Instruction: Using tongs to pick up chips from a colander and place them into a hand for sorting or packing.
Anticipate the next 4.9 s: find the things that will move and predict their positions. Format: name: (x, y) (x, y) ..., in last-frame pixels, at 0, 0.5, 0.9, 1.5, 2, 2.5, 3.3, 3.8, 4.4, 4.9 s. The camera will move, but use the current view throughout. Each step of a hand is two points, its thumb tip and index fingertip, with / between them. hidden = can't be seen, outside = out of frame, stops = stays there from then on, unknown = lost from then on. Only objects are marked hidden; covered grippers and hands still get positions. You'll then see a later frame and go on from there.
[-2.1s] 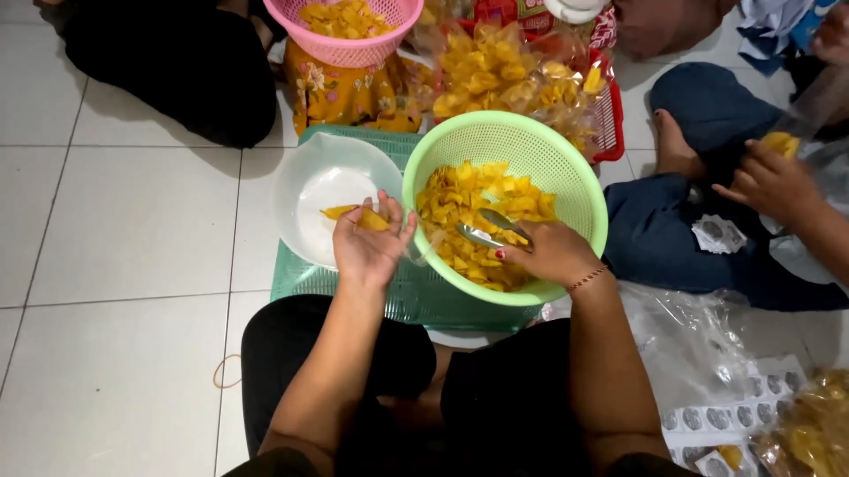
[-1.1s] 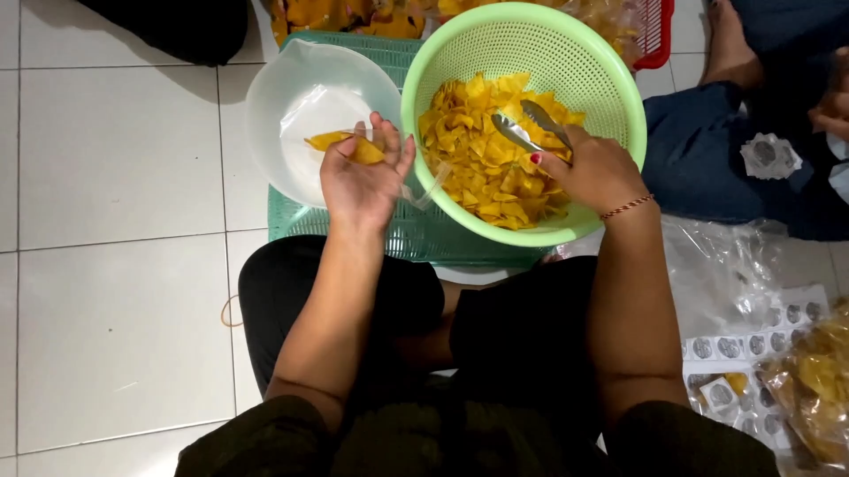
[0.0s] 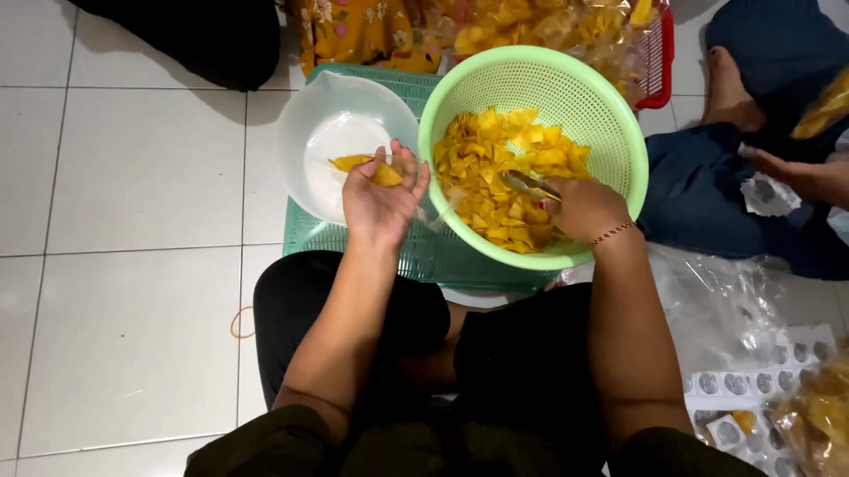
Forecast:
metal tongs: (535, 187) (532, 181) (528, 186) (532, 189) (551, 172) (543, 189) (537, 196) (495, 197) (473, 211) (454, 195)
small clear bag with chips: (383, 176) (382, 176) (382, 176) (382, 176) (380, 173) (377, 173) (368, 167) (378, 167) (387, 171) (381, 158)
right hand: (546, 201)/(549, 188) (549, 198)/(549, 182) (546, 202)/(544, 188) (545, 202)/(540, 185) (567, 192)/(566, 172) (570, 211)/(562, 188) (561, 219)/(547, 180) (517, 222)/(509, 180) (504, 231)/(492, 200) (484, 230)/(478, 185)

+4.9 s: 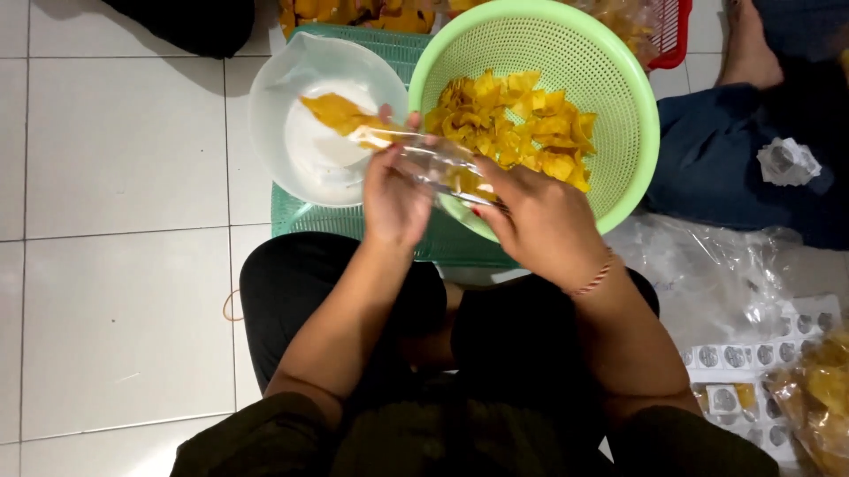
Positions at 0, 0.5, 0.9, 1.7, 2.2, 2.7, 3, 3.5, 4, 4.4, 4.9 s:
metal tongs: (451, 172) (549, 138) (523, 149) (539, 148) (529, 152) (502, 184) (475, 185) (526, 153) (514, 158) (507, 166) (529, 160)
small clear bag with chips: (374, 133) (371, 147) (370, 146) (369, 146) (365, 143) (361, 145) (360, 144) (369, 148) stops
left hand: (392, 146)/(391, 108) (351, 135)/(365, 130) (352, 134)/(366, 124) stops
right hand: (483, 209)/(476, 161) (560, 164)/(574, 149) (533, 169)/(547, 161) (551, 167)/(558, 162) (549, 167)/(550, 153) (535, 205)/(511, 169) (503, 209)/(494, 171) (547, 181)/(550, 156) (534, 175)/(535, 165) (524, 181)/(530, 172) (555, 182)/(533, 154)

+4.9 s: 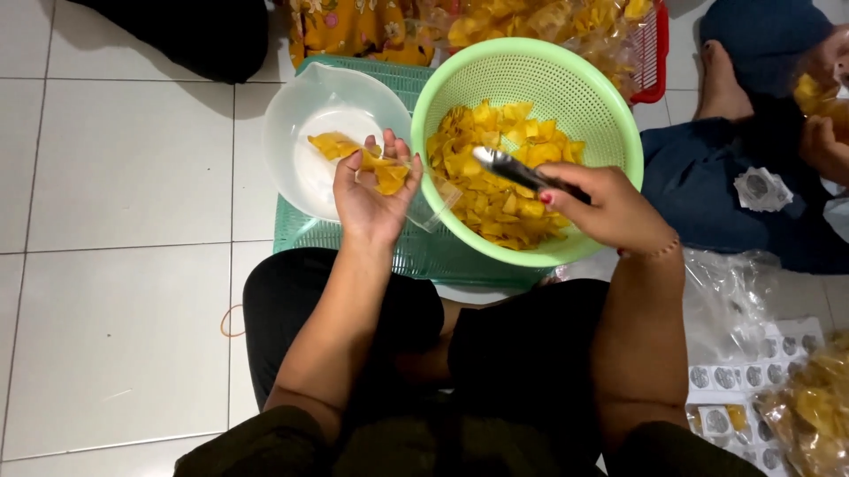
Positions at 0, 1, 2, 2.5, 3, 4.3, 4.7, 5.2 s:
metal tongs: (528, 176) (551, 133) (621, 197) (612, 187) (569, 165) (415, 188) (423, 206) (508, 156)
small clear bag with chips: (374, 164) (373, 165) (327, 179) (350, 184) (377, 190) (382, 197) (397, 217) (400, 216)
left hand: (357, 153)/(368, 141) (343, 152)/(376, 168) (321, 157)/(319, 156) unknown
right hand: (553, 198)/(532, 171) (558, 174)/(558, 139) (619, 208)/(617, 175) (617, 159)/(601, 165) (589, 153)/(555, 143) (437, 217)/(426, 144) (435, 217)/(418, 169) (480, 199)/(506, 138)

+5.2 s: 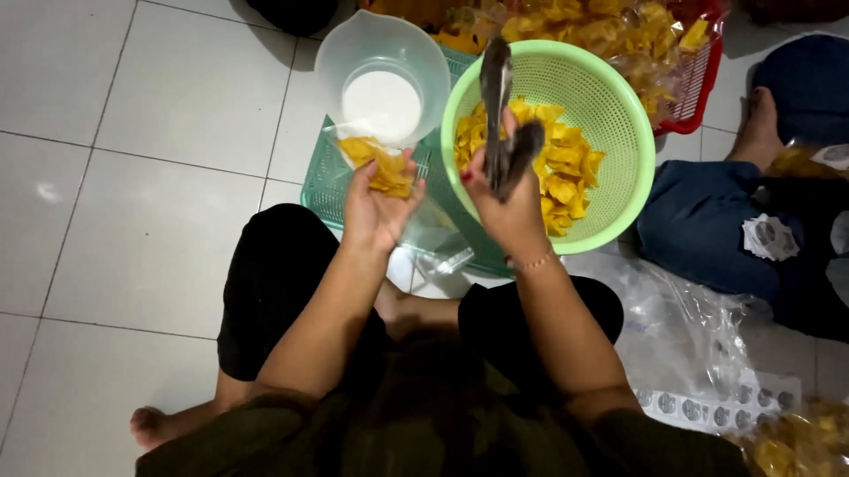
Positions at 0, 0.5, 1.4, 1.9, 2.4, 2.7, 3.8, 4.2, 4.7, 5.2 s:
metal tongs: (504, 130) (356, 79) (354, 107) (461, 85) (538, 173) (521, 156) (566, 222) (531, 214) (450, 296) (442, 290)
small clear bag with chips: (386, 176) (326, 181) (339, 161) (303, 155) (401, 160) (395, 165) (403, 164) (414, 173) (410, 177) (413, 181)
left hand: (372, 161)/(384, 152) (312, 173)/(330, 155) (340, 154)/(335, 150) (281, 139)/(299, 128) (375, 135)/(406, 135) (370, 140)/(400, 141) (372, 144)/(404, 134) (380, 148)/(413, 139) (385, 152)/(424, 142) (389, 154)/(422, 156)
right hand: (465, 172)/(506, 110) (392, 111)/(376, 65) (390, 137)/(382, 89) (471, 146)/(488, 75) (534, 196)/(559, 171) (525, 177)/(537, 153) (569, 242)/(586, 202) (538, 238)/(556, 193) (471, 311)/(464, 256) (455, 309)/(453, 250)

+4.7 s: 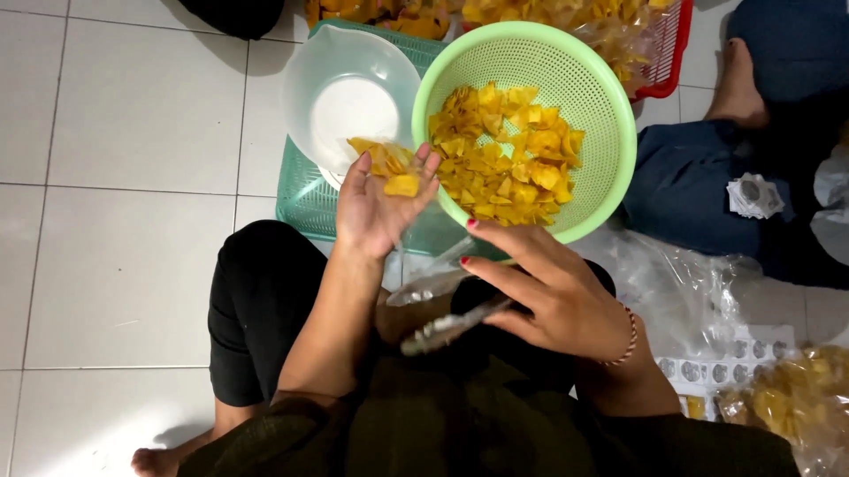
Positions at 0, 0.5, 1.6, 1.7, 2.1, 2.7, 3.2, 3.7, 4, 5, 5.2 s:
metal tongs: (458, 305) (449, 300) (792, 16) (739, 15) (658, 59) hidden hidden hidden hidden (616, 169) (621, 172)
small clear bag with chips: (398, 179) (401, 183) (733, 77) (700, 34) (628, 69) hidden hidden hidden hidden hidden hidden
left hand: (369, 157)/(408, 141) (374, 158)/(407, 156) (483, 197)/(500, 177) (489, 195)/(502, 173) (490, 191)/(499, 162) (491, 203)/(507, 170) (485, 198)/(501, 164) (486, 200)/(495, 165) (484, 205)/(493, 169) (480, 218)/(490, 182) (481, 225)/(493, 189)
right hand: (480, 317)/(467, 263) (464, 317)/(455, 258) (765, 50)/(807, 18) (720, 54)/(754, 22) (639, 89)/(667, 60) (575, 190)/(575, 191) (583, 195)/(579, 198) (597, 200)/(588, 204) (605, 198)/(594, 201) (597, 195)/(604, 194) (599, 198)/(610, 195)

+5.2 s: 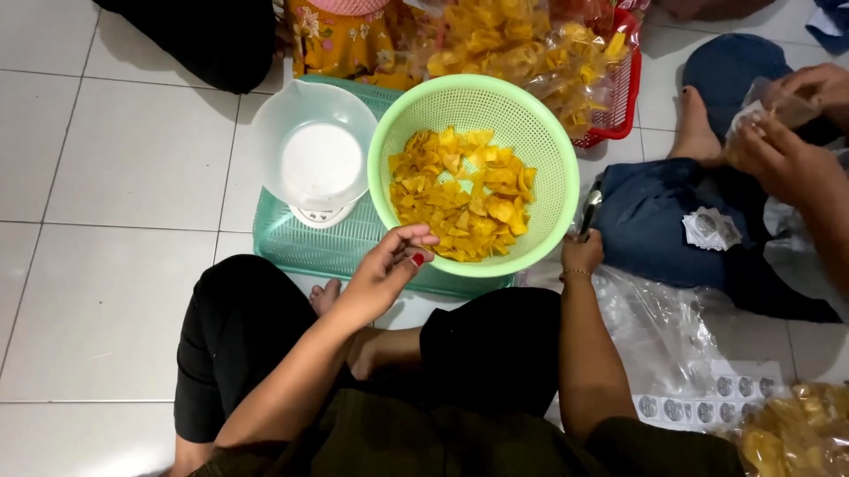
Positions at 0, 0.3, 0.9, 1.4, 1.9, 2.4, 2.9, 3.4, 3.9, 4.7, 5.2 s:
metal tongs: (589, 212) (595, 213) (647, 248) (660, 290) (588, 263) (532, 265) (695, 265) (597, 221) (596, 240) (502, 254) (517, 266)
empty clear plastic bag: hidden hidden (596, 252) (583, 297) (496, 281) (471, 292) (471, 287) (458, 297) (447, 294) (467, 286) (462, 301)
empty clear plastic bag: hidden hidden hidden hidden (533, 227) (542, 272) (635, 211) (589, 263) hidden hidden hidden
left hand: (416, 262)/(428, 227) (454, 290)/(470, 256) (464, 297)/(481, 269) (468, 290)/(494, 291) (466, 315)/(478, 302) (466, 302)/(452, 292) (456, 304)/(463, 300) (438, 294)/(448, 288) (428, 292)/(449, 280) (457, 284)/(456, 288) (460, 327)/(445, 314)
right hand: (570, 238)/(580, 234) (565, 234)/(576, 233) (610, 243)/(621, 243) (587, 304)/(599, 292) (549, 267)/(544, 252) (484, 295)/(494, 271) (671, 263)/(686, 239) (586, 235)/(589, 236) (574, 267)/(588, 268) (474, 297)/(488, 258) (477, 288)/(483, 261)

